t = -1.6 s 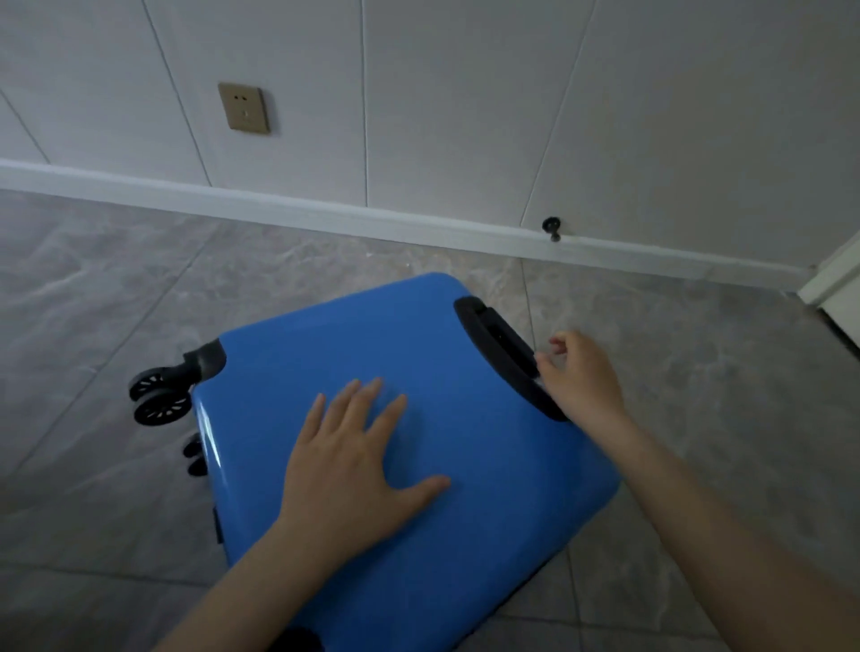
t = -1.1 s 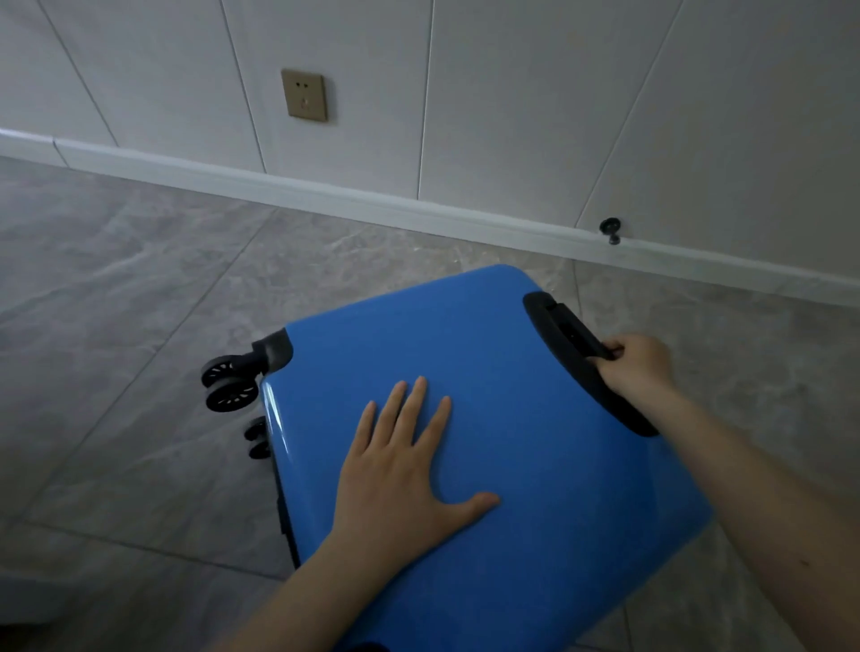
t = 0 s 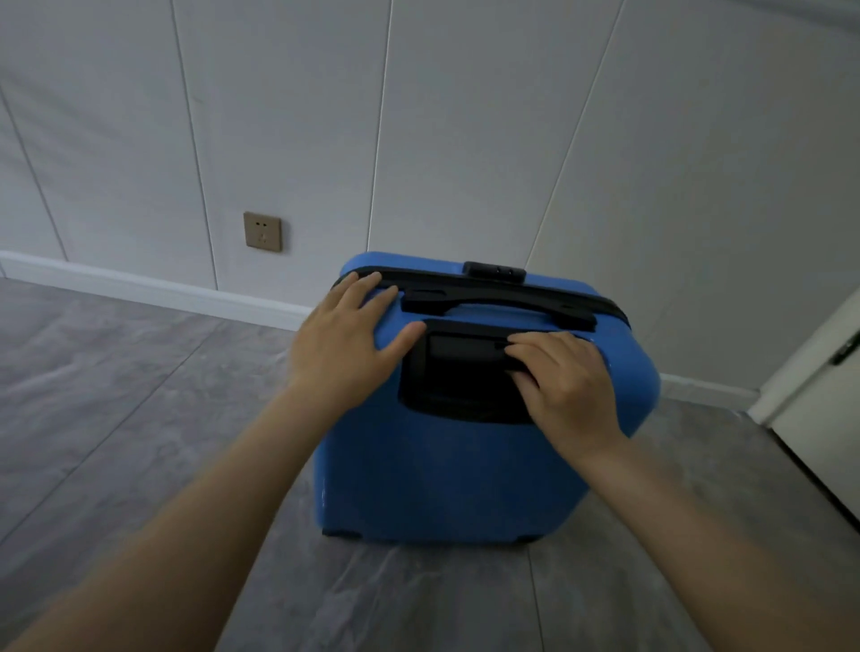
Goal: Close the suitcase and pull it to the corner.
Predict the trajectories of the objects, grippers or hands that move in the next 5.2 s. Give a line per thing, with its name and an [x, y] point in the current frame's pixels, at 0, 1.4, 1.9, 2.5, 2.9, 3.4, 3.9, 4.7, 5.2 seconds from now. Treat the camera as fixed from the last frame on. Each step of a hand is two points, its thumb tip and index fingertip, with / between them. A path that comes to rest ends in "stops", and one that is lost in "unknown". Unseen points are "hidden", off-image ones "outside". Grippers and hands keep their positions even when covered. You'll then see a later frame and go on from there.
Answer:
blue hard-shell suitcase: [470, 397] outside hidden outside outside outside outside outside outside
left hand: [415, 319]/[393, 280] outside outside outside outside unknown
right hand: [517, 362]/[512, 349] outside outside outside outside outside outside outside outside

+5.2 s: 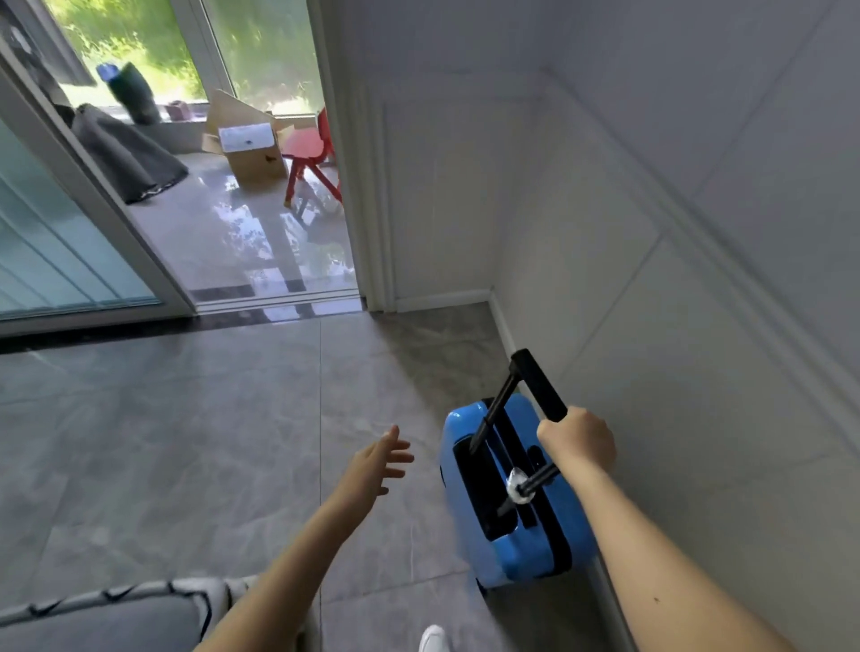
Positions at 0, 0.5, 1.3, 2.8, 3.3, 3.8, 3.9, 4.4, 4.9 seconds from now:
blue hard-shell suitcase: [515, 493] [471, 312] [479, 188] [494, 173] [491, 171] [489, 180] [488, 187] [487, 215] [490, 212]
left hand: [393, 425]/[413, 445] [391, 249]/[405, 264] [427, 158]/[435, 170] [504, 141]/[503, 153] [489, 147]/[495, 128] [492, 147]/[492, 145] [494, 155]/[488, 162] [486, 207]/[481, 212] [487, 210]/[483, 216]
right hand: [548, 428]/[551, 430] [513, 267]/[511, 269] [507, 162]/[506, 163] [518, 154]/[512, 156] [510, 152]/[502, 155] [500, 173]/[496, 174] [498, 184]/[496, 181] [488, 215]/[488, 223] [492, 212]/[492, 213]

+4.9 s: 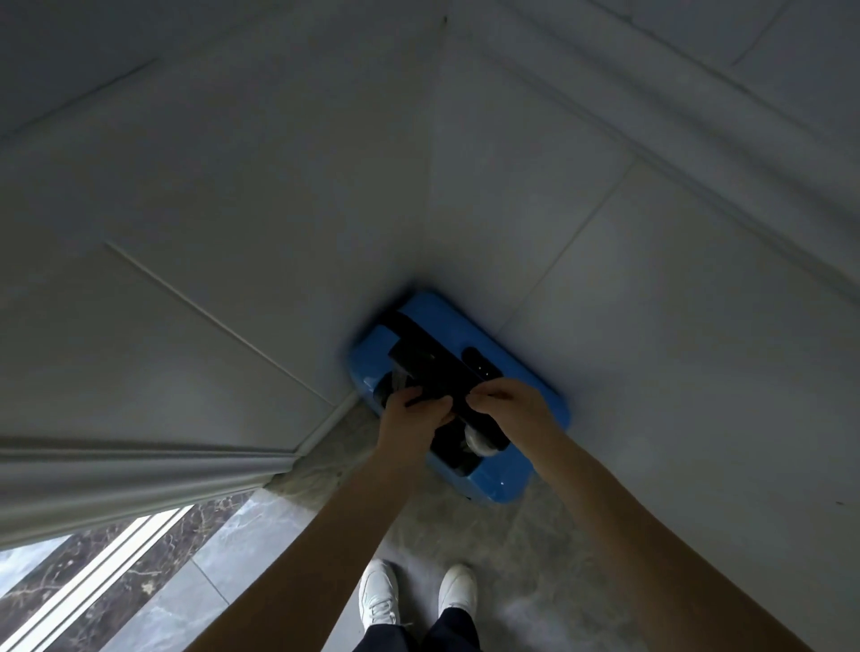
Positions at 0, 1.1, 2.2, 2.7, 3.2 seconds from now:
left hand: [451, 399]/[437, 394] [458, 394]/[438, 387] [441, 412]/[421, 414] [436, 486]/[451, 434] [468, 479]/[480, 435]
right hand: [463, 395]/[465, 397] [490, 449]/[496, 430] [478, 485]/[485, 446] [499, 511]/[506, 469] [493, 486]/[497, 452]

